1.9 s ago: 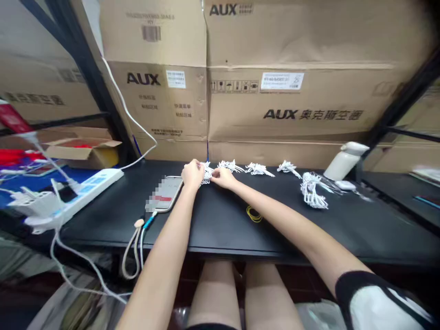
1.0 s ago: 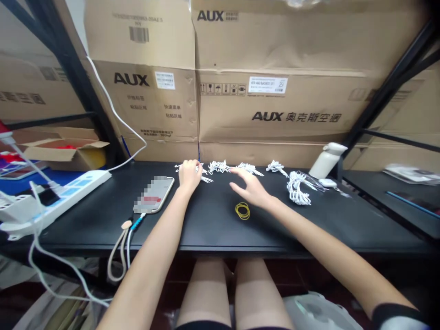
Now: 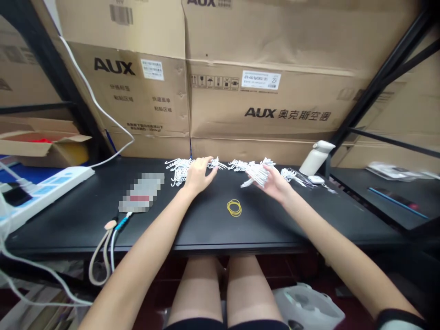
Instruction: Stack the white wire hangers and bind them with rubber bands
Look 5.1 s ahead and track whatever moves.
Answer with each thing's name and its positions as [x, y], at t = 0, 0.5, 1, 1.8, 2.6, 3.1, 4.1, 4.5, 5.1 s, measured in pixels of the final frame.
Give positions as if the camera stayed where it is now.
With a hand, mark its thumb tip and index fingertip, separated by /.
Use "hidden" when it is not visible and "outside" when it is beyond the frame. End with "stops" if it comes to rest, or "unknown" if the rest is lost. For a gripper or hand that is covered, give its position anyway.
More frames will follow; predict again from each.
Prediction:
bundle of white wire hangers: [258, 174] [236, 173] [235, 170] [226, 179] [223, 181] [224, 176] [226, 175] [229, 175] [224, 183]
left hand: [217, 168]/[215, 160] [229, 182]/[235, 165] [230, 182]/[230, 167] [229, 170]/[230, 170] [226, 168]/[226, 170] [223, 165]/[224, 168] [222, 165]/[223, 170] [232, 171]/[230, 175] [233, 175]/[233, 181]
right hand: [262, 165]/[254, 168] [241, 167]/[229, 169] [242, 166]/[233, 169] [234, 176]/[232, 174] [230, 188]/[233, 189] [224, 191]/[223, 192] [225, 179]/[226, 186] [234, 173]/[235, 179] [233, 179]/[232, 181]

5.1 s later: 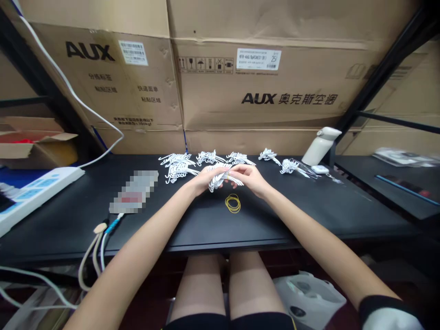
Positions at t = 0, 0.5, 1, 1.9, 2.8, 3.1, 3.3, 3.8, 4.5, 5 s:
bundle of white wire hangers: [219, 179] [213, 178] [203, 168] [204, 169] [214, 175] [211, 180] [208, 181] [207, 166] [212, 170] [208, 168]
yellow rubber band: hidden hidden [238, 181] [226, 187] hidden hidden hidden hidden hidden hidden
left hand: [230, 170]/[230, 176] [220, 167]/[220, 171] [205, 153]/[206, 159] [207, 154]/[208, 159] [218, 162]/[219, 166] [225, 173]/[224, 174] [224, 169]/[223, 177] [214, 164]/[213, 159] [217, 177]/[220, 168] [223, 180]/[222, 169]
right hand: [229, 174]/[229, 176] [228, 178]/[231, 179] [235, 173]/[241, 167] [231, 186]/[233, 185] [230, 177]/[231, 168] [221, 184]/[221, 180] [219, 183]/[220, 186] [219, 172]/[221, 176] [246, 164]/[244, 163] [264, 158]/[265, 151]

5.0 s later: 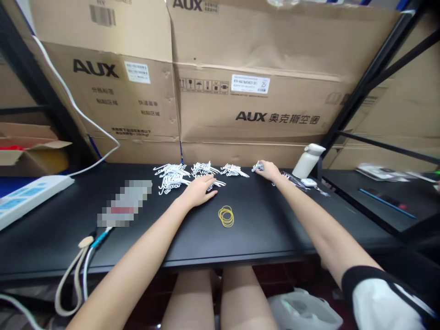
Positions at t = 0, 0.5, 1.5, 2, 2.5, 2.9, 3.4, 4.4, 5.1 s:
bundle of white wire hangers: [259, 168] [252, 171] [221, 184] [221, 186] [226, 187] [228, 193] [215, 181] [216, 189] [214, 189]
left hand: [217, 192]/[217, 180] [215, 192]/[213, 180] [230, 199]/[228, 190] [231, 202]/[229, 190] [228, 200]/[229, 189] [224, 205]/[233, 178] [220, 187]/[229, 177] [218, 190]/[223, 191] [214, 192]/[218, 194]

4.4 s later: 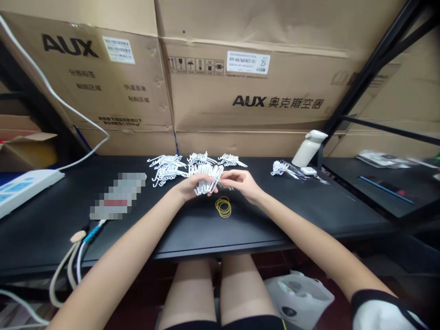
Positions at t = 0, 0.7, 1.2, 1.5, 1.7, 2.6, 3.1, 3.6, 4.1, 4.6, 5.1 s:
bundle of white wire hangers: [209, 180] [207, 180] [186, 164] [188, 164] [188, 164] [189, 164] [191, 165] [206, 182] [210, 181] [216, 177] [233, 170]
yellow rubber band: hidden hidden [230, 187] [227, 193] [228, 191] [222, 190] [222, 204] hidden hidden hidden hidden
left hand: [213, 181]/[219, 182] [209, 183]/[214, 185] [190, 160]/[190, 156] [191, 159]/[191, 156] [191, 160]/[192, 156] [193, 160]/[194, 156] [195, 160]/[196, 157] [211, 181]/[219, 179] [216, 180]/[219, 181] [217, 167]/[225, 176] [208, 157]/[215, 162]
right hand: [222, 184]/[221, 181] [221, 188]/[219, 188] [231, 183]/[233, 185] [228, 189]/[229, 190] [228, 191]/[228, 185] [226, 189]/[225, 187] [225, 201]/[224, 198] [219, 188]/[217, 179] [217, 182]/[216, 182] [221, 178]/[221, 182] [239, 171]/[241, 177]

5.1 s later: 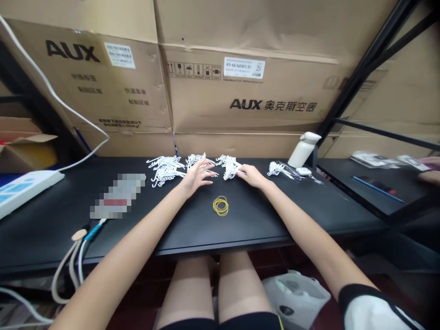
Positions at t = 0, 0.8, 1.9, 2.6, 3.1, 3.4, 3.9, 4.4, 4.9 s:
bundle of white wire hangers: [276, 169] [272, 167] [216, 177] [214, 176] [225, 181] [219, 173] [216, 174] [207, 179] [212, 182]
left hand: [206, 158]/[212, 162] [205, 156]/[212, 162] [228, 188]/[230, 181] [227, 191]/[225, 186] [225, 195]/[228, 182] [224, 187]/[224, 181] [222, 186]/[219, 182] [215, 177]/[214, 178] [217, 179]/[217, 183]
right hand: [237, 172]/[238, 177] [269, 170]/[270, 162] [217, 192]/[217, 163] [221, 184]/[224, 187] [234, 166]/[234, 170] [233, 168]/[237, 171] [229, 169]/[234, 173] [232, 175]/[235, 178] [227, 178]/[224, 179]

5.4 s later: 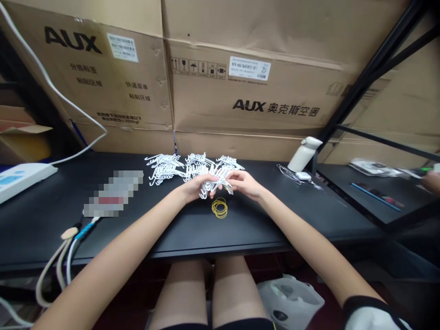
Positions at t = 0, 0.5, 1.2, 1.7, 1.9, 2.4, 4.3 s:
bundle of white wire hangers: [214, 183] [204, 174] [196, 167] [196, 166] [196, 166] [196, 167] hidden
yellow rubber band: hidden [227, 180] [229, 184] [228, 181] [229, 183] [231, 186] [220, 205]
left hand: [219, 180]/[220, 187] [209, 170]/[208, 172] [198, 162]/[197, 164] stops
right hand: [226, 183]/[226, 182] [229, 181]/[232, 181] [228, 180]/[229, 178] [227, 182]/[228, 179] [226, 182]/[230, 179] [226, 182]/[229, 178] [220, 203]/[222, 203]

